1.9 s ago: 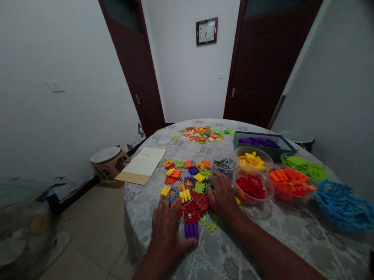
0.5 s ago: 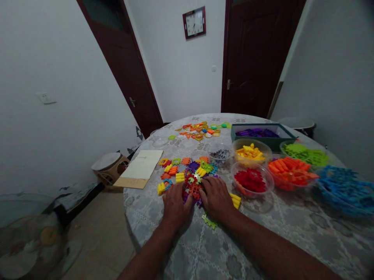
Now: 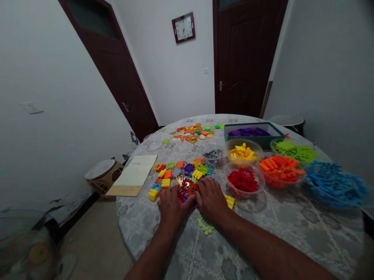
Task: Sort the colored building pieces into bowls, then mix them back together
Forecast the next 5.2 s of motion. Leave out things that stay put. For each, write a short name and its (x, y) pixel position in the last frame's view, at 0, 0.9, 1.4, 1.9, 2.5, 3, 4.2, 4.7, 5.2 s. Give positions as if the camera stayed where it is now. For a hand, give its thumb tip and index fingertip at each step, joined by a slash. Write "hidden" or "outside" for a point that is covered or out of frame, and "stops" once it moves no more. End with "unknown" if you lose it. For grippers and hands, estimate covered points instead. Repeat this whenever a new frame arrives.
bunch of mixed colored building pieces: (187, 188) (192, 190) (197, 186) (196, 184) (187, 183) (186, 183) (191, 189) (191, 183) (186, 179)
small lime green toothed piece: hidden (201, 187) (206, 180) (206, 174) (193, 174) (198, 174) (197, 171) (201, 169) (207, 157)
left hand: (190, 195)/(179, 186) (190, 188)/(186, 181) (192, 175)/(186, 168) (186, 169)/(190, 169) (181, 171)/(184, 169) (171, 170)/(184, 167) (190, 172)/(190, 165) (187, 174)/(185, 167) (182, 170)/(183, 165)
right hand: (198, 192)/(196, 185) (199, 188)/(195, 180) (201, 180)/(199, 173) (199, 174)/(200, 167) (191, 176)/(187, 168) (193, 173)/(192, 166) (193, 172)/(191, 164) (203, 163)/(199, 157) (202, 152)/(202, 151)

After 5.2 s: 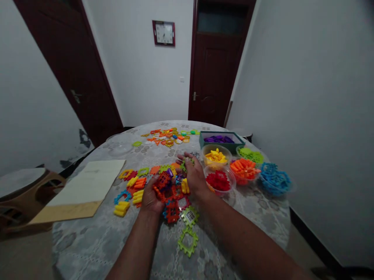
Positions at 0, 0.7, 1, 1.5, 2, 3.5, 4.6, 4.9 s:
bunch of mixed colored building pieces: (165, 187) (164, 186) (166, 186) (168, 188) (170, 193) (173, 194) stops
small lime green toothed piece: (191, 161) (250, 147) hidden hidden hidden hidden hidden hidden
lime green square tile: hidden hidden hidden hidden (173, 169) (184, 159) hidden hidden
red window tile: (163, 181) (163, 180) (164, 182) (167, 183) (169, 185) (172, 186) stops
left hand: (161, 177)/(162, 171) (161, 176)/(160, 168) (162, 177)/(161, 168) (163, 177)/(164, 170) (165, 178)/(167, 171) (169, 178)/(173, 172) stops
right hand: (186, 157)/(185, 155) (249, 145)/(250, 143) (244, 143)/(246, 143) (248, 142)/(243, 142) (188, 167)/(183, 163) (189, 156)/(187, 157) (248, 147)/(242, 146) (199, 170)/(189, 167)

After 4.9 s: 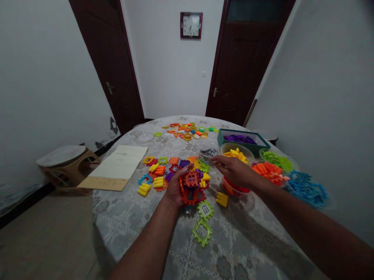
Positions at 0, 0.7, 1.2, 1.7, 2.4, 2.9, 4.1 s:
yellow square tile: (193, 161) (219, 149) hidden hidden hidden hidden hidden
red window tile: (191, 179) (191, 179) (190, 178) (190, 174) (230, 167) hidden hidden
purple square tile: hidden hidden hidden hidden (191, 174) (191, 173) (231, 138)
right hand: (218, 166)/(208, 161) (228, 152)/(221, 148) (222, 161)/(216, 154) (195, 178)/(189, 175) (233, 166)/(230, 162) (228, 176)/(223, 170) (237, 138)/(235, 137)

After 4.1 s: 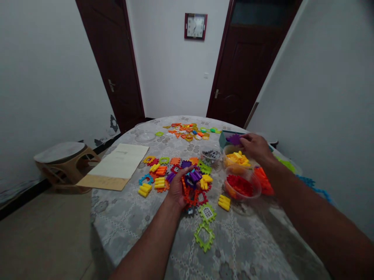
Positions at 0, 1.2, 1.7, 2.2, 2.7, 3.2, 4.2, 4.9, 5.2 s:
bunch of mixed colored building pieces: (192, 184) (190, 187) (189, 186) (189, 183) (188, 181) (189, 181) (188, 176) (191, 176) (191, 175)
purple ridged block: (195, 177) (212, 157) hidden hidden hidden hidden hidden hidden hidden
red-orange square frame: (186, 191) (187, 194) (187, 191) (186, 189) (239, 170) hidden hidden hidden hidden
orange toothed piece: hidden hidden hidden hidden (185, 182) (187, 182) (199, 184) (282, 174) hidden
right hand: (241, 140)/(239, 139) (216, 160)/(212, 157) (219, 158)/(216, 154) (193, 204)/(189, 204) (248, 177)/(243, 170) (256, 184)/(249, 183) (208, 183)/(204, 179) (286, 169)/(280, 168) (285, 166)/(280, 163)

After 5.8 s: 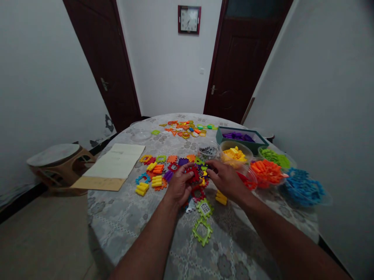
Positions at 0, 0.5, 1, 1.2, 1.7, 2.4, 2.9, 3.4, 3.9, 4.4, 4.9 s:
lime green open square frame: (202, 231) (202, 231) (202, 231) (202, 231) (202, 231) (202, 231) (202, 231) (202, 231) (202, 231) (200, 234) (193, 203)
lime green window tile: (205, 208) (205, 208) (205, 208) (205, 208) (205, 208) (205, 208) (205, 208) (205, 208) (205, 208) (205, 208) (197, 196)
yellow ridged block: (221, 198) (221, 198) (221, 198) (221, 198) (221, 198) (221, 198) (221, 198) (221, 198) (221, 196) (215, 210) (203, 193)
purple toothed frame: (202, 166) (232, 153) hidden hidden hidden hidden hidden hidden hidden hidden hidden
red toothed tile: hidden (191, 171) (196, 173) (197, 174) (229, 159) hidden hidden hidden hidden hidden hidden
gray window tile: hidden hidden hidden hidden (193, 176) (197, 174) (199, 178) (212, 144) hidden hidden hidden
left hand: (195, 173)/(193, 164) (194, 170)/(191, 165) (195, 171)/(194, 167) (197, 172)/(195, 169) (195, 174)/(193, 167) (196, 180)/(197, 165) (200, 181)/(202, 170) (182, 167)/(182, 166) (185, 165)/(184, 165) (207, 256)/(200, 196) (193, 210)/(195, 194)
right hand: (208, 170)/(203, 165) (237, 148)/(233, 147) (217, 161)/(211, 155) (204, 183)/(196, 177) (234, 163)/(230, 163) (227, 168)/(221, 166) (208, 182)/(202, 183) (215, 145)/(213, 142) (226, 207)/(213, 196) (214, 214)/(210, 207) (202, 196)/(199, 191)

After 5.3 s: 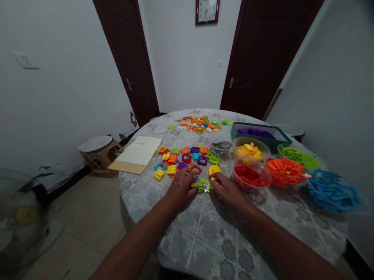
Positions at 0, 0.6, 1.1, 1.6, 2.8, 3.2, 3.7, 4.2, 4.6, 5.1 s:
lime green open square frame: (199, 185) (196, 183) (194, 183) (194, 179) (196, 183) (190, 171) (188, 158) (196, 161) stops
yellow ridged block: (212, 181) (206, 186) (207, 185) (209, 185) (211, 184) (213, 182) (215, 185) (251, 145) hidden hidden
red open square frame: (196, 170) (196, 170) (196, 170) (196, 170) (206, 175) (202, 161) (194, 142) (205, 147) (211, 148) (240, 148)
left hand: (196, 189)/(199, 174) (188, 188)/(197, 176) (193, 192)/(197, 177) (190, 187)/(195, 177) (201, 187)/(202, 182) (196, 173)/(195, 169) (194, 156)/(191, 153) (201, 161)/(200, 156) (205, 163)/(204, 159) (205, 162)/(204, 158)
right hand: (211, 180)/(208, 180) (206, 184)/(203, 178) (207, 183)/(205, 179) (208, 182)/(205, 181) (209, 182)/(206, 179) (214, 180)/(208, 176) (209, 190)/(205, 182) (258, 147)/(250, 142) (229, 149)/(225, 140) (241, 147)/(239, 143)

